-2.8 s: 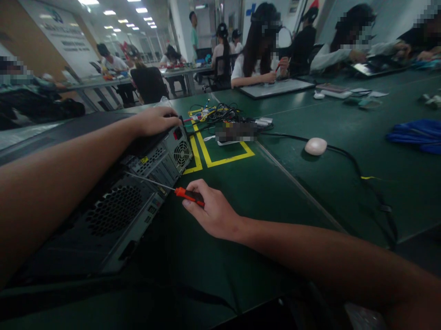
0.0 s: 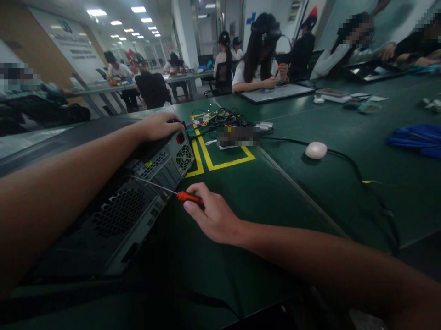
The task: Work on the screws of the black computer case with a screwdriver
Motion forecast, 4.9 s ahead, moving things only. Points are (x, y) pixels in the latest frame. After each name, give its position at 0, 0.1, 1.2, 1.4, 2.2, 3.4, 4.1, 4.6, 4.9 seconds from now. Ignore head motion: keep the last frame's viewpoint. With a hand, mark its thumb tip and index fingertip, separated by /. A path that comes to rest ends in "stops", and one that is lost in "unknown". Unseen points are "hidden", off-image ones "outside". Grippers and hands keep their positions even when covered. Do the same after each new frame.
right hand: (185, 203)/(186, 197) (185, 206)/(187, 196) (185, 206)/(190, 201) (185, 207)/(190, 202) (186, 200)/(186, 205) (185, 207)/(189, 199) (185, 205)/(188, 202) (186, 201)/(185, 203) (185, 209)/(188, 199)

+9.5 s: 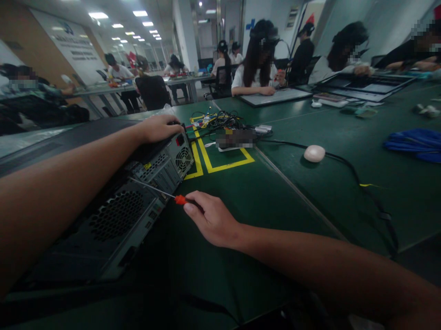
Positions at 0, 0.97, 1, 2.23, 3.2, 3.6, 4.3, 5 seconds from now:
right hand: (184, 205)/(185, 209) (184, 209)/(187, 204) (183, 209)/(187, 204) (184, 208)/(184, 206) (185, 207)/(184, 199) (186, 208)/(181, 197) (190, 220)/(193, 209) (191, 223)/(185, 211)

